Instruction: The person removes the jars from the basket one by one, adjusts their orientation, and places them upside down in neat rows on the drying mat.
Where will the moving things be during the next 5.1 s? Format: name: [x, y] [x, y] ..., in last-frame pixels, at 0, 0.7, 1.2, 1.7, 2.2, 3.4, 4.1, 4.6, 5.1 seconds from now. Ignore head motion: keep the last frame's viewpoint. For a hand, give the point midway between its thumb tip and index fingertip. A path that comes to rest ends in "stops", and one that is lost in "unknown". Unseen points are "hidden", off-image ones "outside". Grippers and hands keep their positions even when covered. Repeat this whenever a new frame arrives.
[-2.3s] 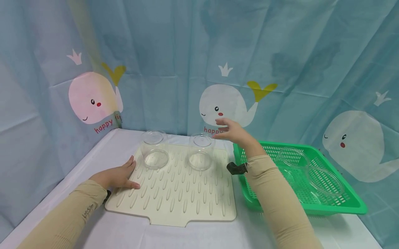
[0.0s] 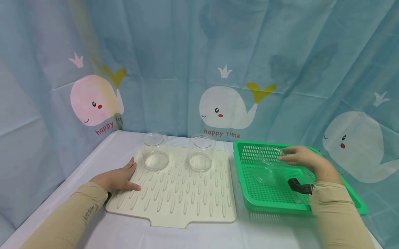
clear plastic jar: [269, 165] [256, 164] [253, 162] [252, 161] [252, 159] [251, 149] [249, 136] [226, 145] [204, 164]
right hand: [278, 155] [267, 157] [261, 156] [258, 158] [257, 154] [254, 142] [251, 132] [226, 142] [203, 164]

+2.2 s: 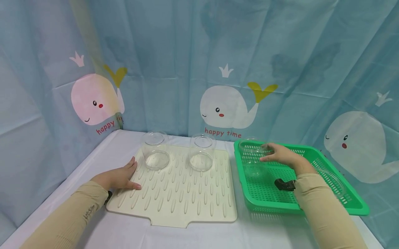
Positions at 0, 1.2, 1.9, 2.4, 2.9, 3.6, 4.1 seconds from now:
clear plastic jar: [253, 158] [252, 149] [250, 136] [227, 145] [204, 164] [201, 176] [202, 162]
right hand: [258, 154] [255, 142] [252, 132] [227, 142] [204, 164] [199, 175] [211, 151]

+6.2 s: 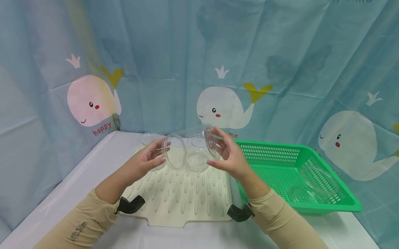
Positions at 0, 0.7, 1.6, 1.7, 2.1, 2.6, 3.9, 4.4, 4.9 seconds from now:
clear plastic jar: [191, 149] [166, 163] [155, 175] [154, 176] [151, 176] stops
left hand: [161, 148] [135, 147] [125, 164] [126, 166] [128, 170] [128, 170] unknown
right hand: [206, 144] [172, 159] [157, 167] [156, 167] [151, 168] [148, 168] [232, 132] [284, 137] [307, 161]

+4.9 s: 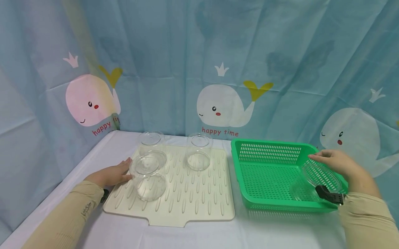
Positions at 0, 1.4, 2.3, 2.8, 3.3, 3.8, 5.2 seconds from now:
clear plastic jar: [314, 183] [271, 169] [254, 166] [253, 165] [253, 162] [252, 154] [245, 143]
left hand: [128, 170] [128, 170] [128, 170] [128, 170] [128, 170] [128, 170] [120, 148]
right hand: [309, 159] [280, 161] [261, 164] [257, 165] [257, 162] [258, 149] [248, 142]

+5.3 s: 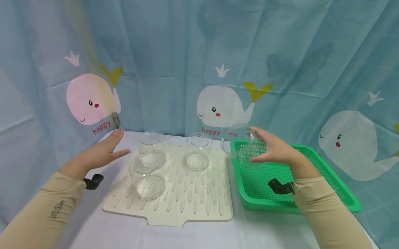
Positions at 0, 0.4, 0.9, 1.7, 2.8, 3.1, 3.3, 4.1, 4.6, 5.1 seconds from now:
clear plastic jar: [241, 145] [229, 151] [209, 161] [202, 173] [205, 152] [206, 152] [206, 152] [207, 152] [208, 152] [204, 159]
left hand: [121, 142] [142, 140] [179, 162] [195, 176] [180, 155] [179, 152] [180, 152] [182, 156] [162, 141] [133, 137]
right hand: [245, 144] [231, 149] [213, 161] unknown

